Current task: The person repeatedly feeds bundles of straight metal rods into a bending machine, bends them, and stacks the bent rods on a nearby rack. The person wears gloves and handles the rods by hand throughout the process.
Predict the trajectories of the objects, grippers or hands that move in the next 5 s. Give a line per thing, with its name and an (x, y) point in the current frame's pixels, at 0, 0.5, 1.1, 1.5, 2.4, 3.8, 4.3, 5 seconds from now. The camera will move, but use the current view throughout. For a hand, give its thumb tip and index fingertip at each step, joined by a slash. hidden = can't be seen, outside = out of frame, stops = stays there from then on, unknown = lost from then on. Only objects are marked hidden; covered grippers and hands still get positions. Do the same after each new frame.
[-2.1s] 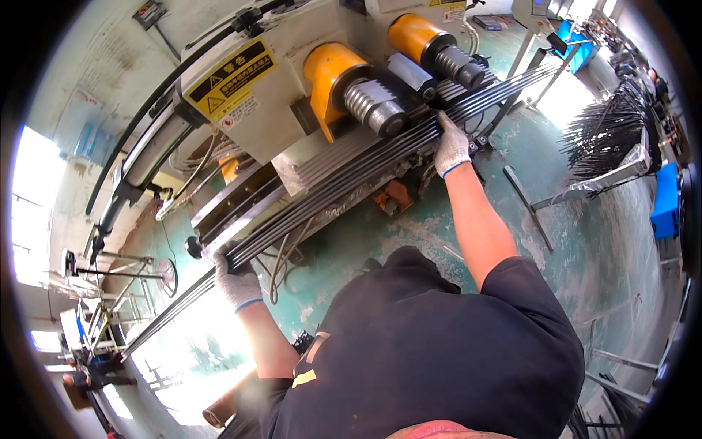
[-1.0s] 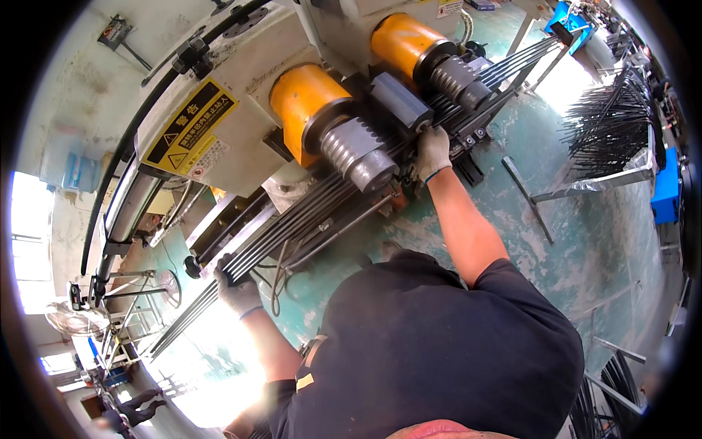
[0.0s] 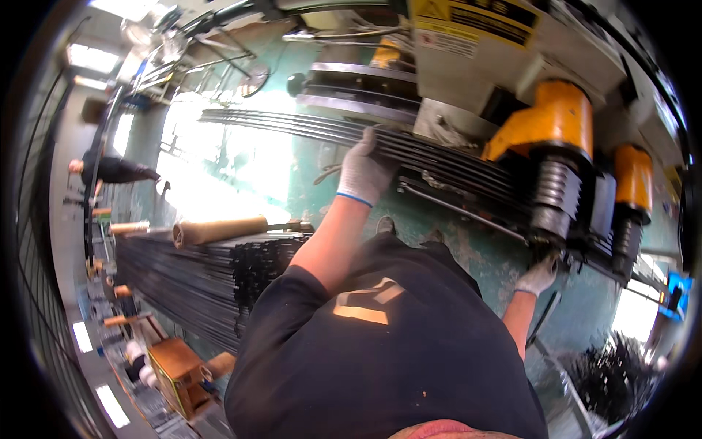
bundle of black metal rods: (472, 172) (415, 151) (390, 139) (420, 154) (480, 220) (578, 211) (587, 219) (598, 249)
left hand: (364, 127)/(388, 126) (221, 122)/(236, 114) (197, 120)/(207, 115) (200, 117)/(212, 110) (332, 175)/(347, 176) (307, 115)/(341, 105) (260, 23)/(287, 17) unknown
right hand: (549, 254)/(555, 248) (507, 261)/(499, 267) (484, 265)/(477, 272) (478, 269)/(475, 270) (491, 265)/(496, 262) (567, 261)/(569, 252) (598, 233)/(594, 220) (605, 221)/(605, 211)

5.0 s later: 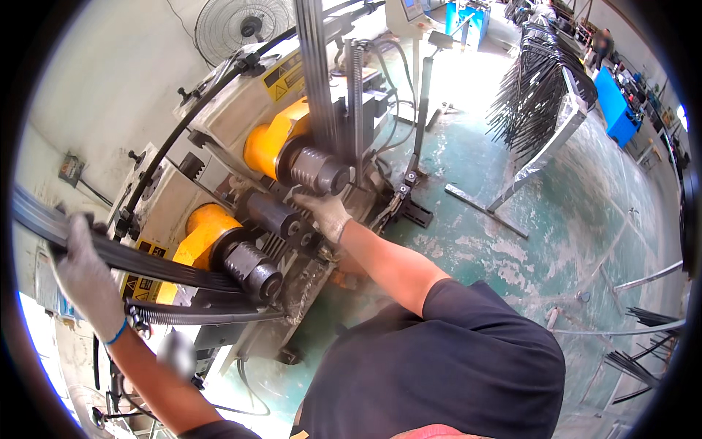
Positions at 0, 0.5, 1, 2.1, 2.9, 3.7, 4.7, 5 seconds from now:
bundle of black metal rods: (285, 236) (284, 240) (277, 246) (281, 243) (273, 244) (358, 306) outside hidden
left hand: (74, 217)/(75, 214) (91, 199)/(88, 193) (96, 193)/(92, 197) (85, 225)/(90, 222) (98, 212)/(94, 206) outside unknown
right hand: (298, 198)/(297, 190) (293, 201)/(295, 187) (298, 198)/(298, 191) (304, 212)/(301, 205) (315, 224)/(303, 205) (356, 229)/(342, 215) unknown

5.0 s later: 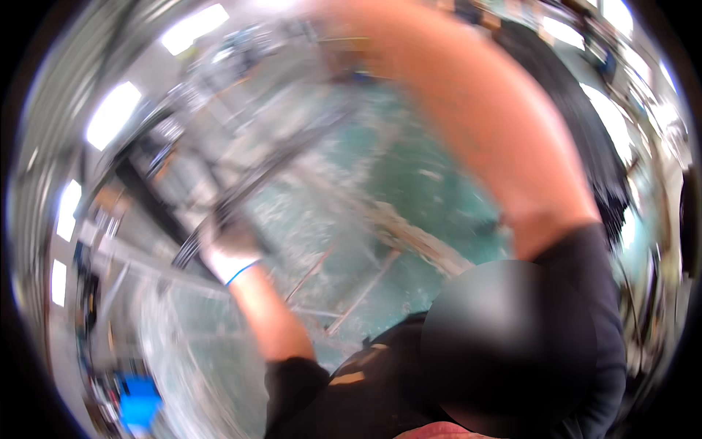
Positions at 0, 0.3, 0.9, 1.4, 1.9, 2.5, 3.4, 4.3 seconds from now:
bundle of black metal rods: (258, 176) (142, 207) hidden hidden hidden hidden hidden hidden
bundle of black metal rods: hidden hidden hidden hidden (560, 122) (576, 133) (632, 301) (641, 376)
left hand: (199, 230)/(203, 219) (195, 264)/(208, 252) (477, 174)/(476, 174) (538, 163)/(538, 164) (539, 153)/(539, 154) (571, 143)/(574, 154) (655, 223)/(656, 221) (666, 270)/(665, 279)
right hand: (253, 29)/(283, 8) (358, 185)/(359, 164) (562, 156)/(577, 166) (572, 161)/(576, 166) (574, 161)/(579, 172) (598, 241)/(605, 255) (571, 436)/(572, 435) unknown

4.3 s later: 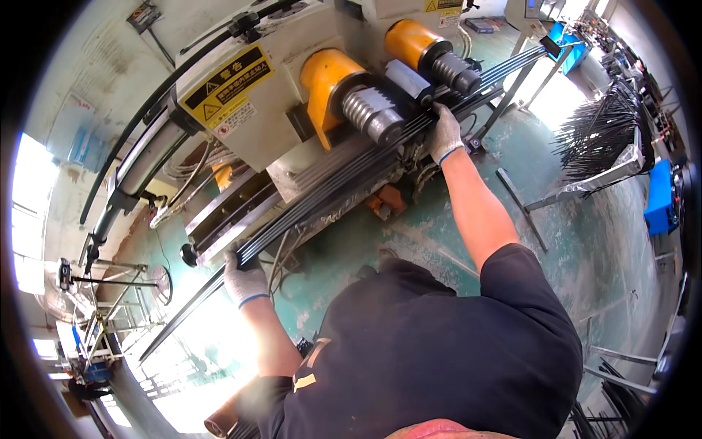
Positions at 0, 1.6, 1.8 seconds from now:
bundle of black metal rods: (367, 162) (350, 165) (330, 176)
left hand: (222, 252)/(232, 244) (242, 222)/(251, 209) (245, 218)/(256, 206)
right hand: (436, 106)/(427, 102) (446, 130)/(441, 126) (437, 140)/(444, 131)

